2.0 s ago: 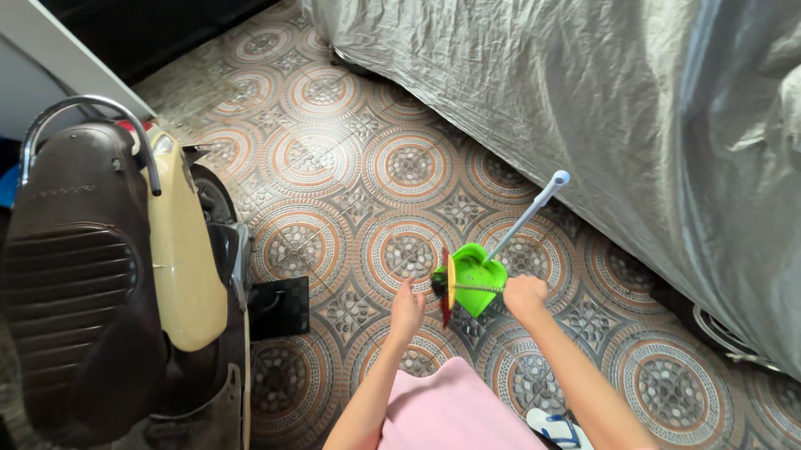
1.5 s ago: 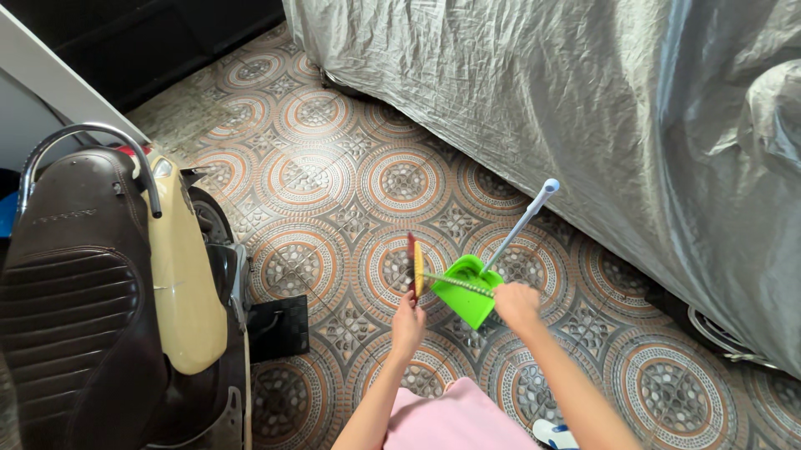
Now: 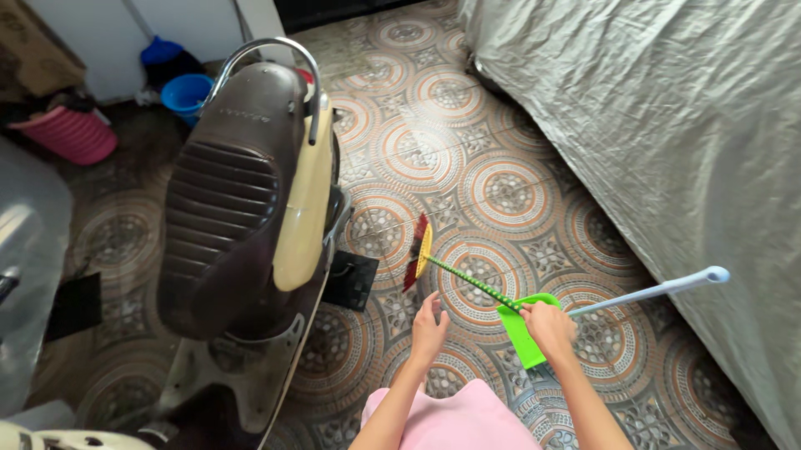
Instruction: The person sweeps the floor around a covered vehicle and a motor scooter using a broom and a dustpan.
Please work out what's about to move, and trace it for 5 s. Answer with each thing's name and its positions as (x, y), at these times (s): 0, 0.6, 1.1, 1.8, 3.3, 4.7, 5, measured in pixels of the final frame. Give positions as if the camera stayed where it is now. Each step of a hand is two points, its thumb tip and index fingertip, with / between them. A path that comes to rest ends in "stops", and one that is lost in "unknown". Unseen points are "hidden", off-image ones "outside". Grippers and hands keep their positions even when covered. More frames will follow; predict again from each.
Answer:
broom with green handle and red-black bristles: (451, 270) (442, 224) (411, 189) (405, 185) (463, 208) (479, 283) (502, 308)
left hand: (444, 313)/(435, 292) (438, 260)/(430, 244) (424, 224)/(416, 210) (399, 176)/(393, 165) (455, 190)/(453, 178) (457, 284)/(458, 270) (477, 298)/(477, 283)
right hand: (522, 310)/(527, 309) (499, 258)/(501, 255) (466, 222)/(465, 217) (449, 203)/(451, 209) (501, 238)/(502, 240) (514, 322)/(515, 326) (551, 345)/(553, 349)

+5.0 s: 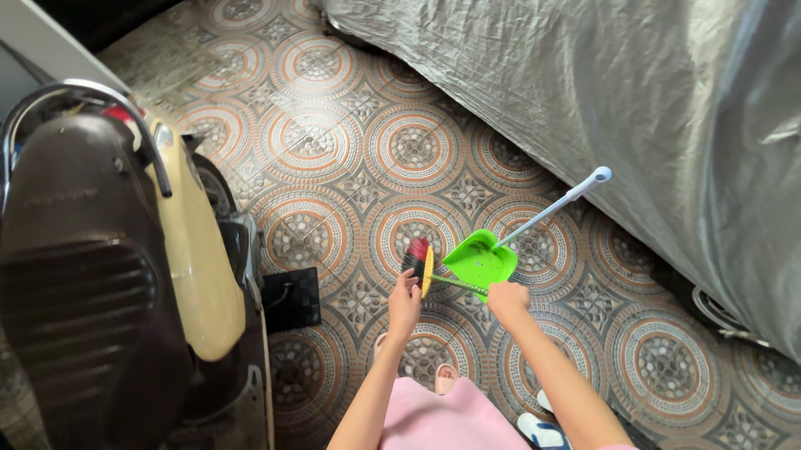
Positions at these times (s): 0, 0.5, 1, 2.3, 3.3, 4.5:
broom with green handle and red-black bristles: (443, 280) (474, 285) (344, 372) (419, 342) (493, 324) (556, 304)
left hand: (414, 286)/(409, 270) (456, 329)/(445, 309) (432, 363)/(409, 339) (405, 376)/(387, 352) (439, 367)/(429, 345) (511, 343)/(500, 318)
right hand: (496, 296)/(499, 297) (516, 305)/(519, 310) (428, 362)/(432, 352) (472, 369)/(477, 373) (546, 360)/(545, 361) (599, 345)/(602, 351)

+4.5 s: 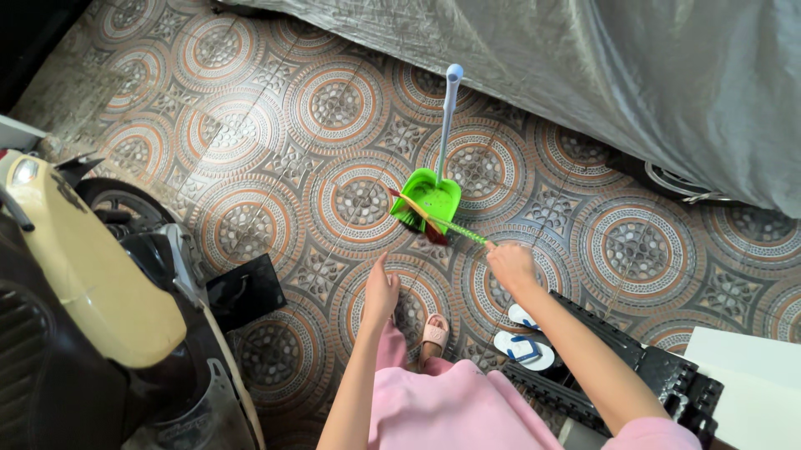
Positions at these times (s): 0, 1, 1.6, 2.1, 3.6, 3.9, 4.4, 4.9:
broom with green handle and red-black bristles: (444, 224) (488, 174) (526, 146) (515, 125) (529, 113) (568, 122) (686, 176) (776, 177)
green dustpan with long pale blue handle: (431, 199) (431, 199) (431, 199) (430, 188) (432, 164) (432, 164) (432, 164) hidden
left hand: (394, 274)/(381, 253) (450, 192)/(450, 171) (466, 113)/(451, 68) (451, 92)/(451, 78) (463, 69)/(459, 36) (593, 168)/(625, 136) (680, 225)/(678, 222) (772, 223)/(764, 228)
right hand: (491, 252)/(499, 257) (545, 201)/(544, 208) (573, 153)/(572, 164) (573, 153)/(569, 158) (573, 149)/(568, 155) (621, 164)/(615, 168) (697, 202)/(690, 207) outside/(800, 201)

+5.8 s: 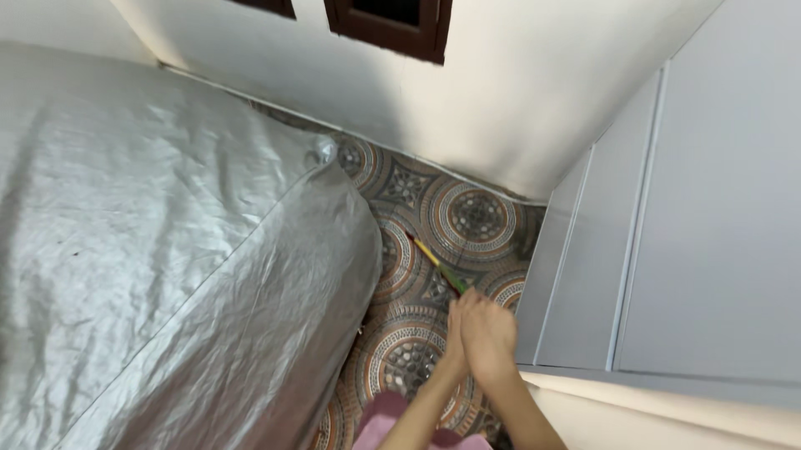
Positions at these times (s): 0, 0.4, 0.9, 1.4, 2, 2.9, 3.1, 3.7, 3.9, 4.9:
broom with green handle and red-black bristles: (448, 275) (430, 192) (393, 106) (381, 55) (333, 34) (289, 67) (298, 65) (274, 30) (245, 23) (284, 55)
left hand: (495, 318)/(490, 311) (476, 215)/(474, 215) (440, 118)/(440, 124) (434, 65)/(427, 63) (373, 39)/(362, 33) (305, 47)/(301, 47) (311, 47)/(306, 46) (303, 36)/(295, 37) (290, 29)/(283, 29) (298, 34)/(291, 35)
right hand: (472, 311)/(478, 308) (462, 213)/(464, 212) (433, 126)/(435, 130) (431, 67)/(432, 71) (381, 32)/(383, 39) (331, 65)/(336, 71) (336, 61)/(339, 68) (312, 23)/(319, 28) (287, 22)/(290, 27) (321, 50)/(325, 57)

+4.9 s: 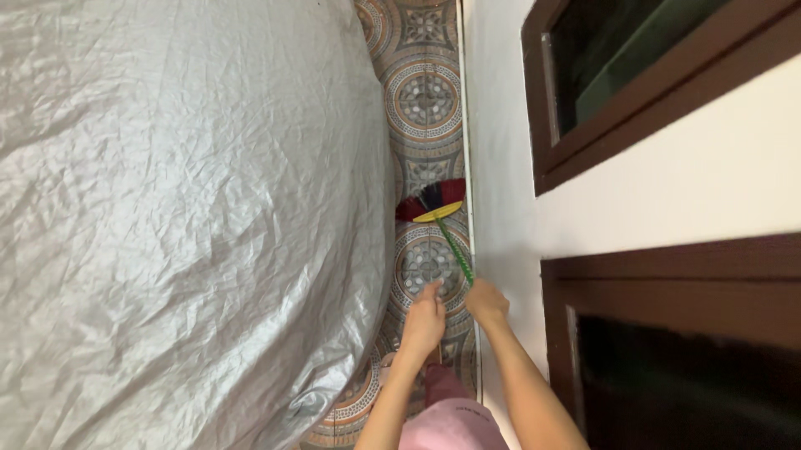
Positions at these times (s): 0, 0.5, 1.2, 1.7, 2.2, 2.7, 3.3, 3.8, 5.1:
broom with green handle and red-black bristles: (446, 234) (441, 283) (462, 162) (451, 62) outside outside outside outside (441, 29)
left hand: (437, 299)/(437, 281) (427, 328)/(428, 309) (455, 214)/(453, 199) (443, 135)/(442, 123) (424, 54)/(423, 42) (413, 7)/outside outside outside (423, 22)/(420, 12)
right hand: (474, 289)/(474, 290) (483, 328)/(482, 329) (508, 215)/(507, 219) (489, 125)/(491, 123) (473, 42)/(479, 43) outside outside outside (472, 57)/(474, 65)

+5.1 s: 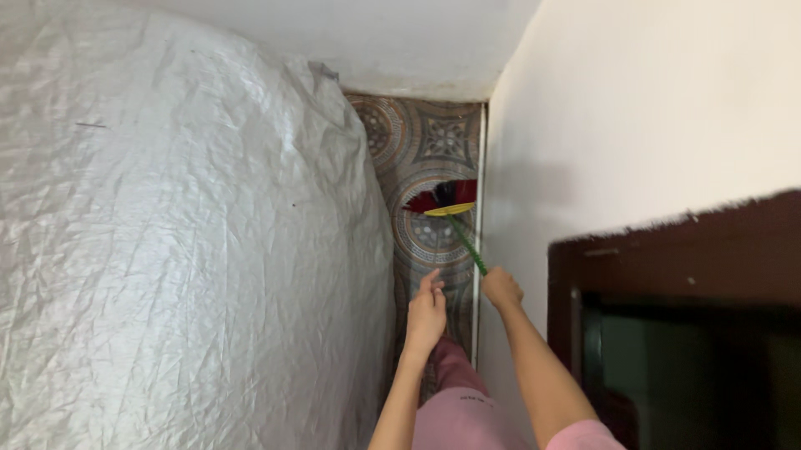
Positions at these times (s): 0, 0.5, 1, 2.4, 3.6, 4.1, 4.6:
broom with green handle and red-black bristles: (458, 231) (460, 276) (464, 339) (433, 278) (461, 416) (460, 359) (448, 423)
left hand: (437, 289)/(435, 269) (448, 328)/(444, 310) (439, 422)/(435, 396) (421, 408)/(419, 384) outside outside outside
right hand: (490, 277)/(490, 277) (491, 322)/(493, 321) (489, 394)/(491, 388) (470, 336)/(473, 333) outside (479, 426)/(481, 419) outside

